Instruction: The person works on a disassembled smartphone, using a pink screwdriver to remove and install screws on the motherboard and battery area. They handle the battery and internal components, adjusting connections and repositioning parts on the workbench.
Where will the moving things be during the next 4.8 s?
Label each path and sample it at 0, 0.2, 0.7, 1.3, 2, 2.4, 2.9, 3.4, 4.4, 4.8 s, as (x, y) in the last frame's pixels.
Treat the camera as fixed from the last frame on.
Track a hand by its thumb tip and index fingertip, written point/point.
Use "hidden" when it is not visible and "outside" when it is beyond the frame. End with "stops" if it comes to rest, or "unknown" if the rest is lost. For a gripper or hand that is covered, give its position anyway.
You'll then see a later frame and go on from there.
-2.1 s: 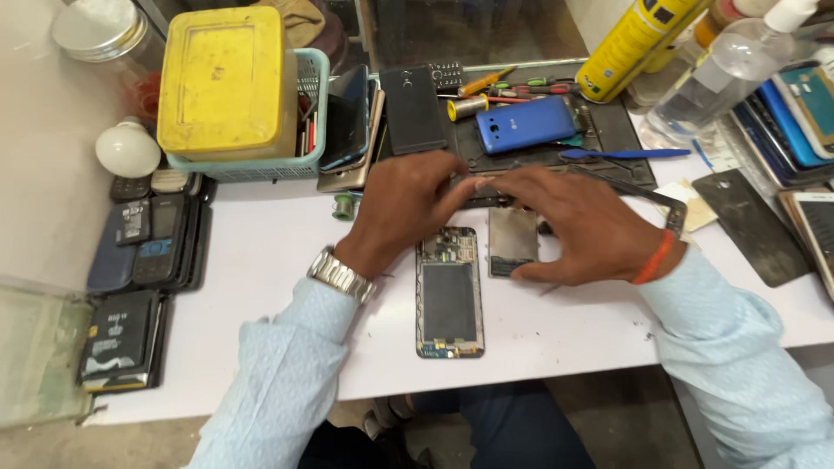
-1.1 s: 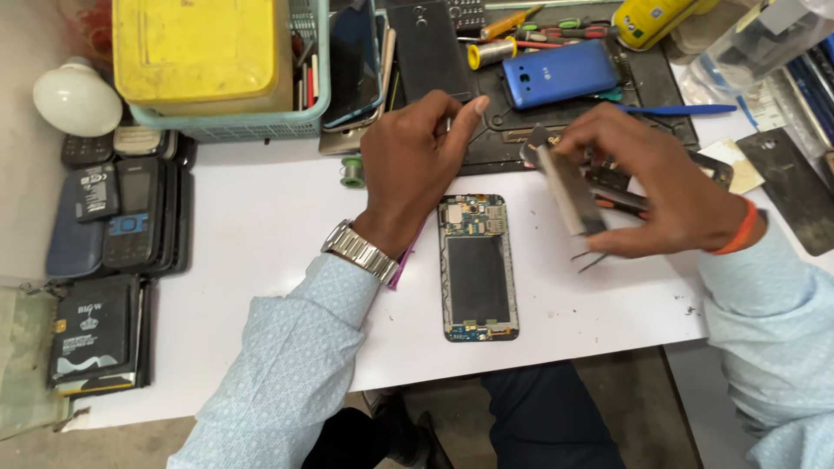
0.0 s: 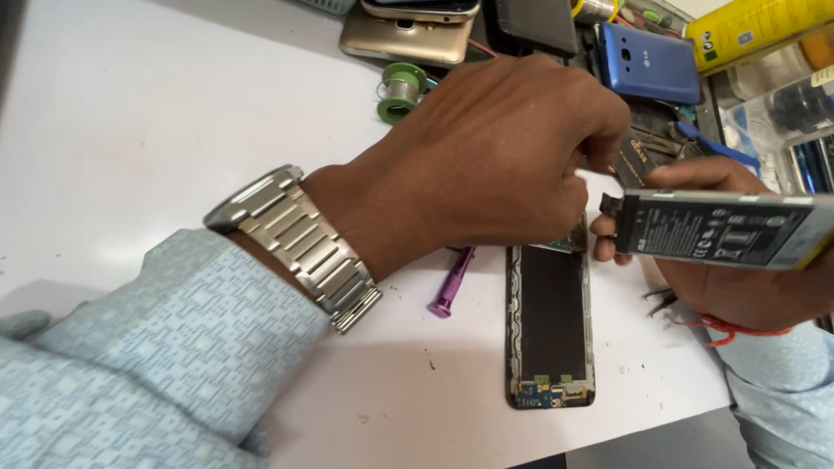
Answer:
silver and black phone battery: (723, 229) (739, 215) (734, 215) (653, 266) (632, 294) (615, 298) (601, 298) (713, 232) (710, 262) (653, 293)
left hand: (561, 181)/(572, 175) (587, 219)/(610, 197) (616, 214)/(596, 207) (559, 195)/(567, 177) (523, 201)/(545, 175) (527, 200)/(554, 170) (524, 198)/(553, 162) (525, 174)/(558, 154) (591, 196)/(591, 193) (565, 216)/(572, 204)
right hand: (827, 244)/(656, 191) outside/(670, 198) (829, 210)/(652, 197) (648, 270)/(626, 225) (660, 318)/(632, 270) (636, 298)/(625, 278) (624, 306)/(613, 283) (682, 252)/(678, 238) (694, 264)/(703, 244) (657, 330)/(647, 283)

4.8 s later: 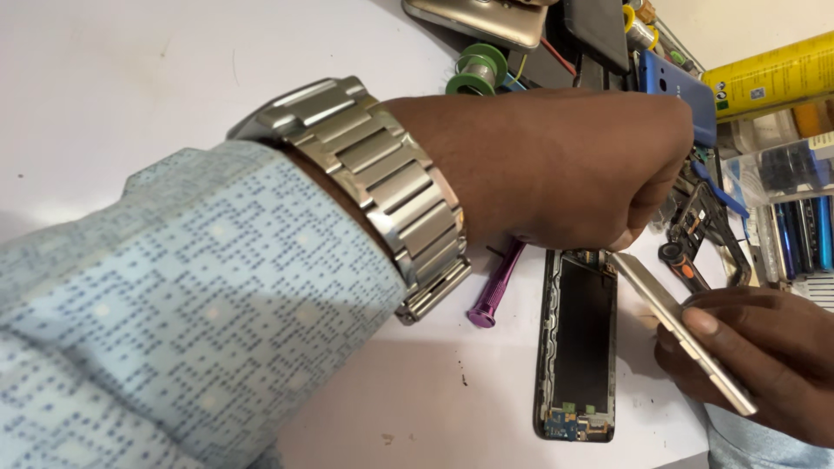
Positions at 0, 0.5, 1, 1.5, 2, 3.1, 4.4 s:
silver and black phone battery: (683, 332) (636, 331) (622, 334) (609, 332) (611, 332) (598, 336) (584, 329)
pink screwdriver: (499, 279) (499, 285) (516, 285) (512, 292) (506, 308) stops
left hand: (603, 232)/(615, 220) (613, 189)/(644, 159) (589, 198)/(591, 195) (579, 213)/(578, 220) (563, 209)/(569, 222) (581, 242)/(549, 239) (555, 207)/(530, 217)
right hand: (665, 373)/(668, 321) (674, 371)/(646, 326) (651, 370)/(625, 340) (622, 358)/(605, 340) (620, 356)/(604, 340) (624, 358)/(639, 320) (591, 379)/(605, 284)

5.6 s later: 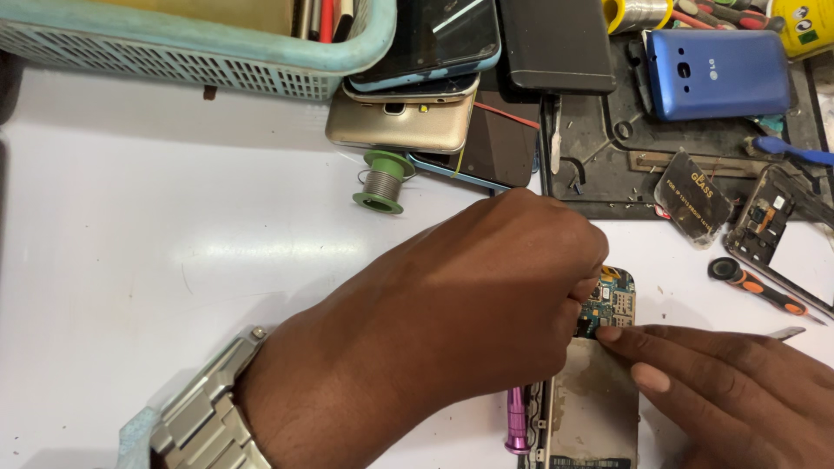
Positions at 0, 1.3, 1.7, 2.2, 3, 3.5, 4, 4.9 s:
silver and black phone battery: (593, 410) (586, 412) (584, 412) (584, 413) (586, 419) (582, 418) (580, 419) (583, 426)
left hand: (574, 288)/(558, 298) (582, 296)/(557, 314) (548, 295)/(537, 319) (557, 309)/(555, 298) (556, 285)/(568, 300) (549, 324)/(545, 332) (559, 328)/(536, 327) (563, 293)/(540, 300)
right hand: (652, 424)/(641, 352) (635, 431)/(600, 375) (629, 434)/(597, 381) (626, 432)/(597, 382) (638, 462)/(600, 374) (637, 450)/(595, 370) (623, 451)/(590, 383) outside/(602, 376)

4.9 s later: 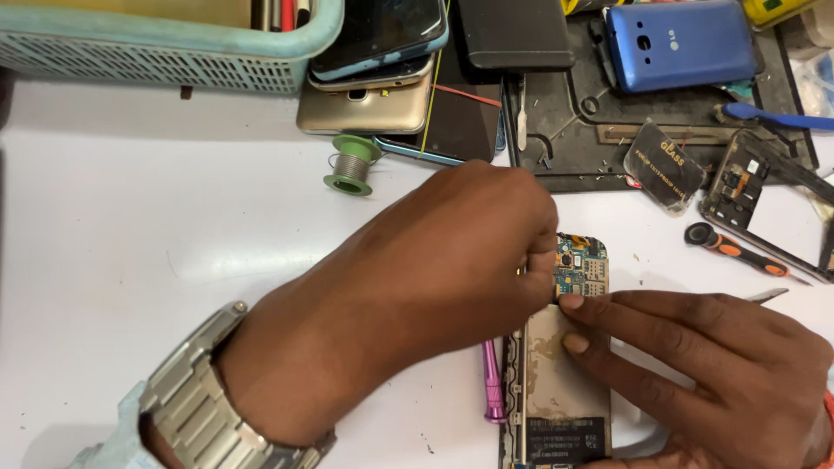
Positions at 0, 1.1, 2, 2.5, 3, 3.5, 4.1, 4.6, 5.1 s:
silver and black phone battery: (567, 384) (583, 370) stops
opened smartphone with exposed motherboard: (559, 358) (559, 358) (559, 358) (559, 358) (559, 358) (566, 354) (577, 356) (561, 297) (581, 346)
left hand: (537, 255)/(517, 264) (668, 352)/(612, 343) outside outside outside outside outside outside (509, 452)/(474, 451)
right hand: (577, 456)/(585, 338) (710, 435)/(730, 423) outside outside outside outside/(645, 468) (678, 412)/(688, 358) (580, 431)/(532, 377) (795, 131)/(802, 100)

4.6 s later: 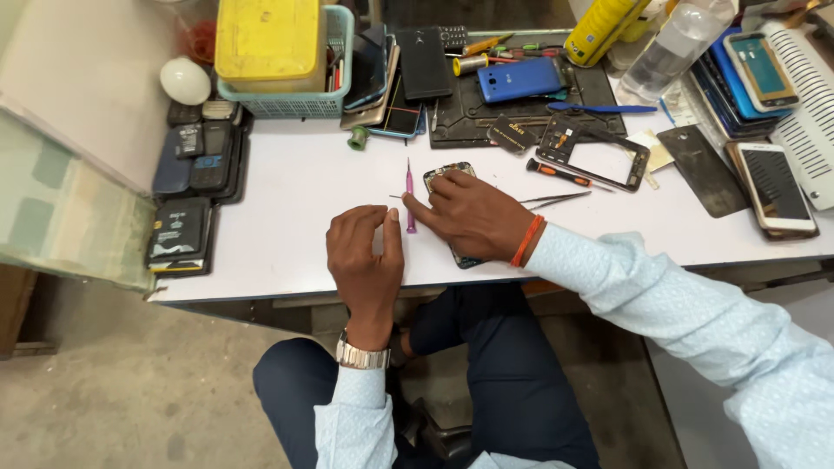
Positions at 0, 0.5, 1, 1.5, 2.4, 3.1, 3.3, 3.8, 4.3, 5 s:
opened smartphone with exposed motherboard: (451, 189) (469, 213) stops
right hand: (441, 225)/(410, 192) (479, 94)/(479, 84) (495, 100)/(496, 95) (488, 115)/(488, 111) (472, 128)/(480, 123) (465, 164)/(460, 152) (462, 172)/(458, 161) (458, 157)/(461, 154) (471, 153)/(458, 156) (506, 178)/(503, 170)

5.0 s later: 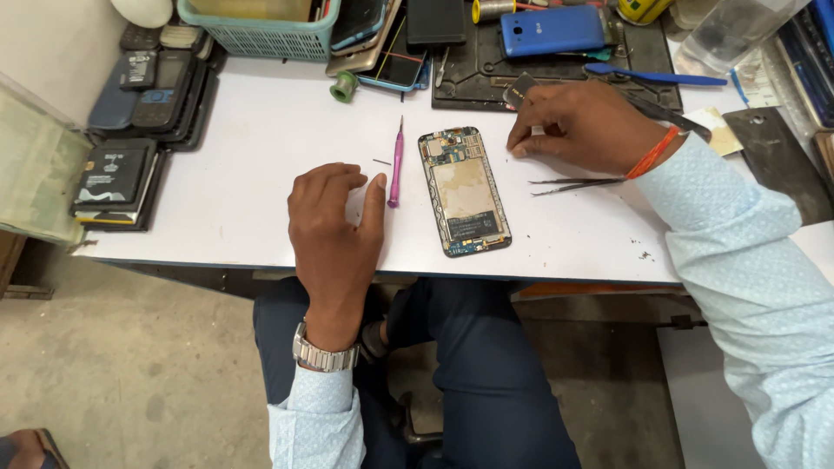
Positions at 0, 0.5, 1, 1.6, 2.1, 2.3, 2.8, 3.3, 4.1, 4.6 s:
left hand: (379, 179)/(363, 182) (378, 180)/(362, 183) (382, 145)/(368, 150) (391, 164)/(371, 150) (393, 158)/(384, 141) (446, 167)/(438, 153) (469, 180)/(468, 165) (465, 182)/(464, 173) (472, 187)/(465, 180) (472, 188)/(463, 185)
right hand: (516, 155)/(514, 144) (512, 161)/(509, 153) (500, 157)/(505, 142) (498, 173)/(501, 156) (499, 159)/(504, 147) (494, 159)/(497, 150) (489, 175)/(493, 166) (485, 179)/(490, 174) (486, 178)/(487, 183) (485, 181)/(481, 182)

